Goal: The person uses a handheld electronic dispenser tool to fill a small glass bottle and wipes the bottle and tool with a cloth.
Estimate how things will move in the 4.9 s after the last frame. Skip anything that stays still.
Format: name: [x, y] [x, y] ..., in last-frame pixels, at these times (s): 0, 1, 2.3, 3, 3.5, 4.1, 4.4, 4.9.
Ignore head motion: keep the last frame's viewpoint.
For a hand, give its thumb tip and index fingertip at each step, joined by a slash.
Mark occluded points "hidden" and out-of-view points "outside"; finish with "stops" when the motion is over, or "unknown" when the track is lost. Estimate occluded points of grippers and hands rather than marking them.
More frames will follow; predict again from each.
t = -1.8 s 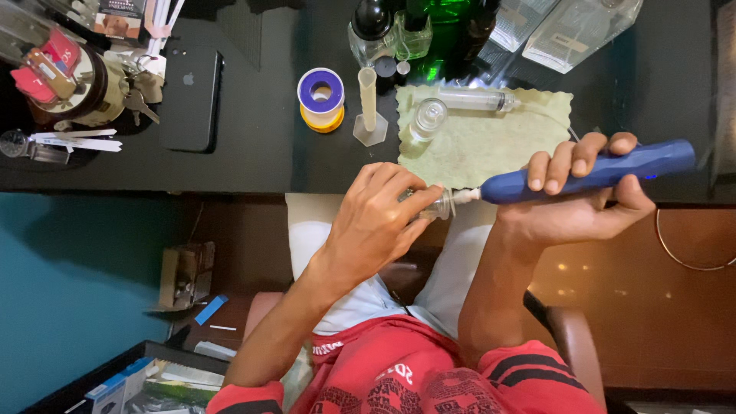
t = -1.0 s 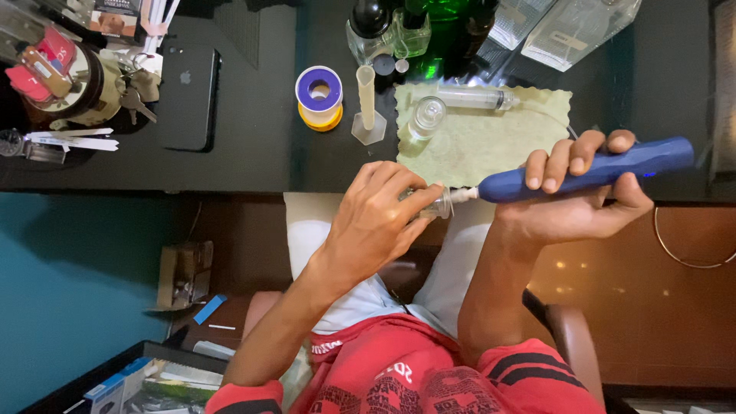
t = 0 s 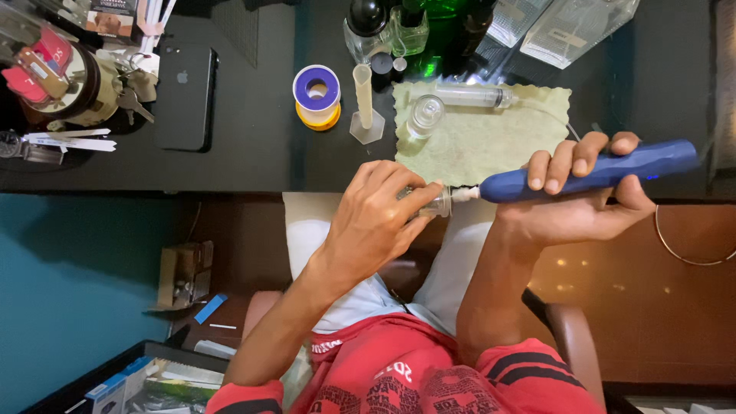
blue handheld electric mixer tool: [584, 173] [585, 171] [604, 137] [595, 142] stops
textured glass flask with long neck: [425, 201] [425, 200] [423, 181] [423, 177] [423, 178] stops
left hand: [429, 208]/[437, 189] [431, 210]/[438, 187] [436, 179]/[441, 157] [435, 181]/[442, 161] [434, 181]/[442, 164] [433, 189]/[440, 167] stops
right hand: [626, 181]/[614, 150] [627, 181]/[615, 149] [652, 144]/[640, 106] [642, 149]/[629, 115] [640, 151]/[625, 119] stops

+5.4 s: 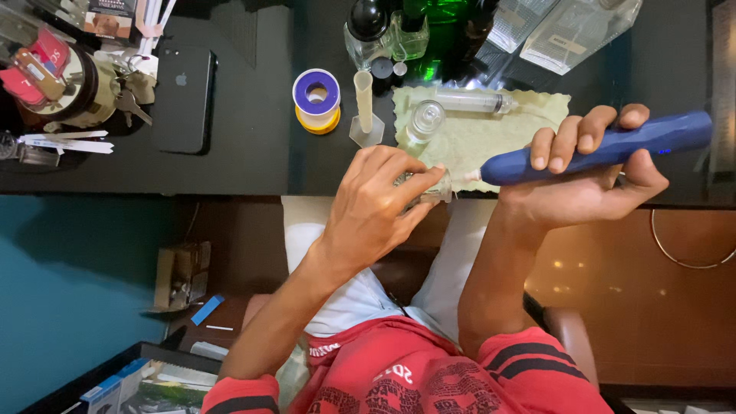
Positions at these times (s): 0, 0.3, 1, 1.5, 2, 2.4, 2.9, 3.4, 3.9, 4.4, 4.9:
blue handheld electric mixer tool: [592, 151] [591, 150] [591, 151] [590, 152] [607, 153] [621, 160] [637, 155] [690, 141] [631, 141] [610, 159] [603, 157]
textured glass flask with long neck: [421, 187] [421, 188] [421, 188] [422, 188] [420, 192] [416, 196] [416, 201] [411, 187] [436, 159] [463, 115] [470, 106]
left hand: [433, 197]/[440, 173] [432, 195]/[440, 173] [432, 196]/[441, 173] [432, 195]/[440, 174] [437, 202]/[442, 176] [439, 207]/[439, 181] [447, 218]/[436, 184] [442, 194]/[425, 161] [470, 171]/[455, 129] [492, 116]/[478, 83] [498, 121]/[479, 69]
right hand: [637, 156]/[624, 124] [634, 157]/[622, 123] [636, 158]/[624, 124] [634, 158]/[622, 126] [655, 162]/[643, 126] [671, 168]/[663, 128] [694, 157]/[681, 116] outside [690, 130]/[654, 112] [663, 139]/[629, 123] [658, 135]/[619, 121]

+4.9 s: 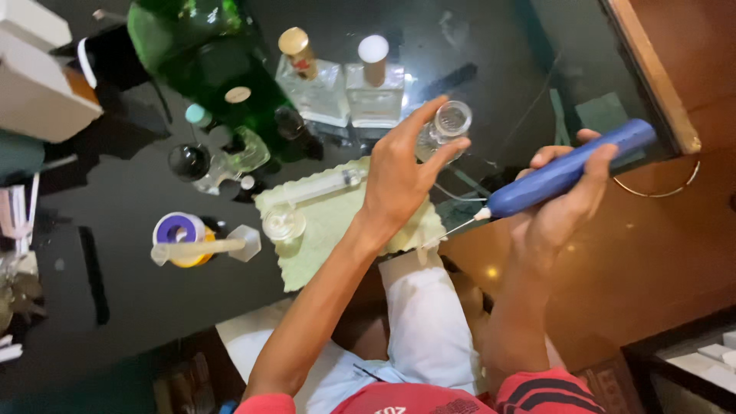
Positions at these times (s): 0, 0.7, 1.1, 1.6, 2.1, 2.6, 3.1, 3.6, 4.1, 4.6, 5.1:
blue handheld electric mixer tool: [566, 173] [596, 180] [591, 166] [579, 162] [593, 169] [555, 182] [529, 200] [508, 197] [487, 205] [498, 197] [498, 209]
textured glass flask with long neck: [443, 131] [573, 106] stops
small clear glass bottle: [284, 228] [361, 162] [344, 190] [329, 178] stops
light green cloth: [336, 223] [336, 223] [336, 223] [336, 223] [336, 223] [452, 162] stops
left hand: [465, 146]/[443, 100] [386, 165]/[344, 126] [368, 190]/[336, 167] [353, 187]/[297, 155] [389, 202]/[374, 186] [389, 186]/[386, 182] [381, 186]/[378, 181] [387, 187]/[386, 173] [400, 180]/[390, 163] [407, 181]/[380, 166] [408, 180]/[382, 167]
right hand: [610, 151]/[577, 138] [642, 174]/[613, 157] [634, 160]/[616, 144] [619, 157]/[613, 141] [612, 173]/[647, 142] [582, 189]/[600, 163] [548, 217]/[571, 193] [524, 215]/[501, 180] [486, 230]/[477, 191] [493, 216]/[496, 183] [504, 218]/[487, 199]

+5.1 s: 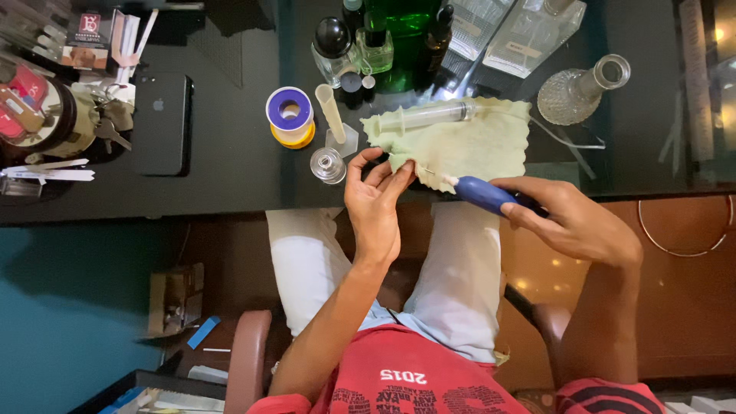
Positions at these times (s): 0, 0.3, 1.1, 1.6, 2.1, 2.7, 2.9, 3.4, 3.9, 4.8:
left hand: [407, 168]/[380, 155] [403, 165]/[377, 158] [416, 174]/[385, 156] [411, 173]/[381, 159] [414, 177]/[385, 152] [401, 169]/[387, 154] [397, 169]/[389, 154] [411, 169]/[385, 150] [408, 165]/[419, 163] [419, 175]/[404, 140]
right hand: [504, 208]/[487, 189] [499, 210]/[488, 181] [503, 195]/[484, 181] [496, 214]/[497, 176] [512, 205]/[498, 180] [515, 205]/[501, 181] [514, 206]/[500, 181] [504, 204]/[493, 173] [497, 209]/[494, 175] [500, 206]/[488, 172]

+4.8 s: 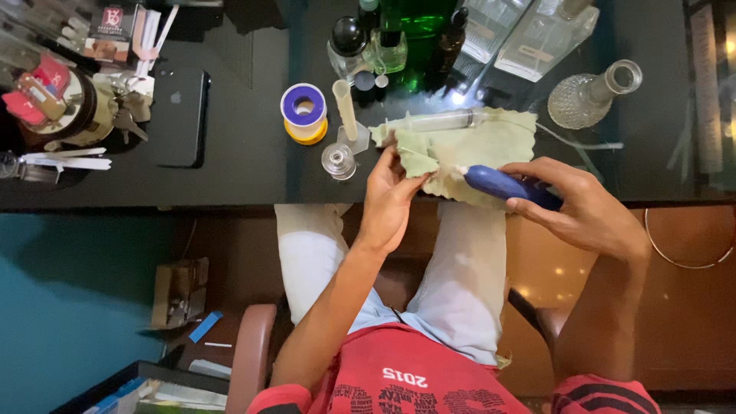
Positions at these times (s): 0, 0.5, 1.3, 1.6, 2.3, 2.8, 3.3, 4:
blue handheld electric mixer tool: [511, 187] [498, 180] [493, 180] [485, 176] [501, 181] [499, 180] [498, 178] [513, 185]
light green cloth: [465, 149] [461, 148] [463, 148] [459, 147] [450, 144] [449, 144] [449, 143] [451, 150]
left hand: [429, 174]/[415, 139] [431, 168]/[420, 143] [428, 168]/[428, 148] [426, 162]/[423, 139] [427, 163]/[423, 136] [422, 163]/[417, 137] stops
right hand: [509, 207]/[498, 173] [495, 196]/[488, 166] [493, 193]/[472, 157] [469, 187]/[451, 153] [429, 181]/[452, 173] [427, 183]/[453, 170] [422, 180]/[454, 167] [438, 188]/[468, 171]

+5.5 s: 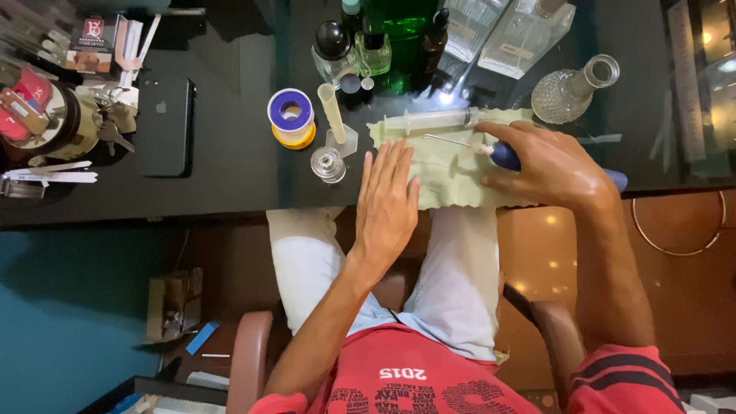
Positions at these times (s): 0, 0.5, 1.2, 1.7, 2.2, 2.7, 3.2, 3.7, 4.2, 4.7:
blue handheld electric mixer tool: [546, 166] [535, 153] [530, 163] [556, 151] [607, 129] [644, 136] [634, 91] [628, 82] [615, 61] [608, 54]
small clear glass bottle: [328, 164] [328, 164] [331, 169] [415, 150] [409, 151] [410, 146] [415, 148] [421, 149] stops
light green cloth: [451, 163] [447, 153] [458, 149] stops
left hand: [415, 179]/[409, 146] [393, 177]/[409, 133] [352, 173]/[318, 152] [430, 163]/[411, 129] [426, 165]/[402, 131] [426, 161]/[405, 124] [429, 165]/[411, 118] [430, 169]/[416, 121] [432, 164]/[419, 128] [431, 164]/[419, 129]
right hand: [489, 180]/[475, 125] [480, 170]/[474, 115] [514, 188]/[511, 142] [544, 183]/[545, 128] [611, 160]/[636, 123] [718, 107]/[671, 89] [697, 68]/[686, 15] [696, 55]/[685, 14] [692, 25]/[616, 39] [694, 22]/[624, 24]

